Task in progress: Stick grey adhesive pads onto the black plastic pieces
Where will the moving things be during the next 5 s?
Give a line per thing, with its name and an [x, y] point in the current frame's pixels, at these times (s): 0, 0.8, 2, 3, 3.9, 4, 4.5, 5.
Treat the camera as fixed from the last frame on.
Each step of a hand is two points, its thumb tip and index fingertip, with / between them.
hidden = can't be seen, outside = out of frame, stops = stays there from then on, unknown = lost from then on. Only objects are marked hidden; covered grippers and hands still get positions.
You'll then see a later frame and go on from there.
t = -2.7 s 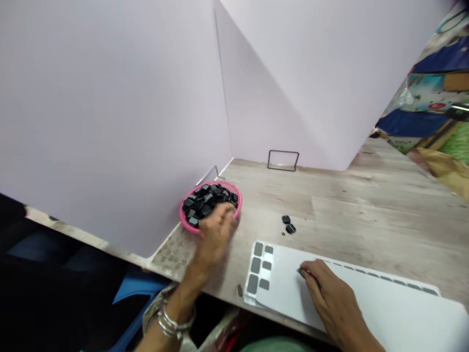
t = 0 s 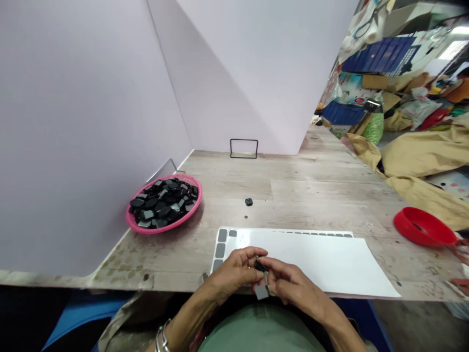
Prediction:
black plastic piece: [248, 201] [248, 201] [248, 201] [248, 201] [250, 199] [252, 201] [260, 259] [258, 259]
grey adhesive pad: [262, 291] [262, 259] hidden hidden hidden hidden hidden hidden
grey adhesive pad: [228, 267] [228, 267] [228, 267] [228, 267] [271, 261] [278, 257] [259, 278] [267, 268]
small metal blade tool: [266, 281] [270, 262] [263, 250] hidden [278, 260] [285, 258] [265, 275] [275, 268]
left hand: [265, 278]/[267, 256] [266, 274]/[268, 256] [181, 206]/[183, 196] [233, 277]/[236, 245] [253, 201]/[252, 205] [254, 203]/[254, 206] [265, 271]/[267, 255] [271, 274]/[260, 254]
right hand: [272, 284]/[254, 265] [278, 261]/[268, 260] [270, 252]/[265, 251] [239, 266]/[236, 267] [283, 262]/[279, 267] [291, 258]/[286, 262] [272, 277]/[258, 258] [280, 267]/[270, 258]

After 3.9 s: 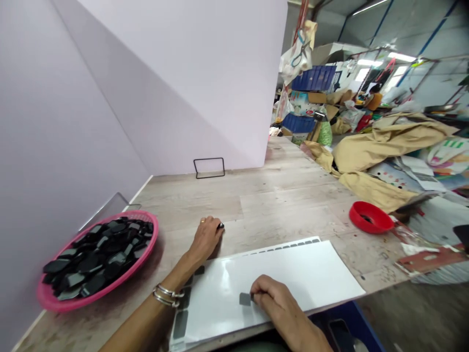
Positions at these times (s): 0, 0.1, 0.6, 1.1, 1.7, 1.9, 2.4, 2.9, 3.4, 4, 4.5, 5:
black plastic piece: [221, 225] [222, 227] [232, 301] [229, 302] [236, 304] [235, 305] [236, 305] [236, 306] [234, 311] hidden hidden hidden
grey adhesive pad: [245, 299] [251, 292] [231, 329] [240, 311] [238, 302] [235, 303] [236, 304] [235, 306] [234, 310] hidden hidden hidden
small metal blade tool: [252, 296] [259, 292] [237, 322] [247, 309] [246, 302] [243, 305] [245, 305] [245, 306] [242, 310] [226, 330] [218, 276] [209, 271]
left hand: [224, 227]/[224, 231] [224, 229]/[226, 233] [238, 316]/[240, 292] [243, 320]/[231, 294] [247, 321]/[238, 297] [247, 321]/[238, 297] [248, 322]/[239, 298] [248, 322]/[238, 300] [244, 322]/[236, 304] outside [166, 333]/[175, 327] [204, 308]/[210, 288]
right hand: [257, 297]/[254, 305] [264, 289]/[261, 296] [244, 323]/[228, 302] [253, 306]/[242, 297] [253, 301]/[243, 299] [253, 302]/[242, 304] [253, 303]/[243, 302] [253, 305]/[243, 309] [250, 310]/[240, 314] [232, 332]/[225, 332] [223, 273]/[222, 276] [215, 271]/[213, 274]

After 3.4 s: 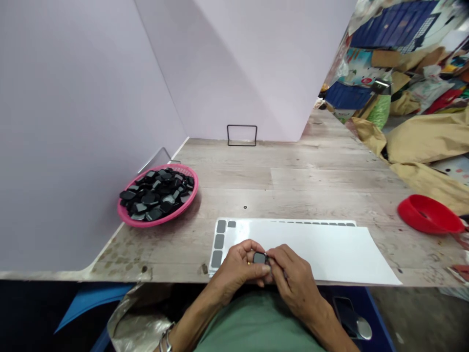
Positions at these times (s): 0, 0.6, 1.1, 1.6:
small metal blade tool: [267, 260] [252, 271] [244, 231] [236, 225]
left hand: [272, 269]/[262, 255] [207, 302]/[212, 300] [204, 260]/[210, 258] [232, 252]/[236, 238]
right hand: [275, 262]/[265, 262] [257, 274]/[251, 272] [249, 229]/[248, 231] [241, 226]/[239, 228]

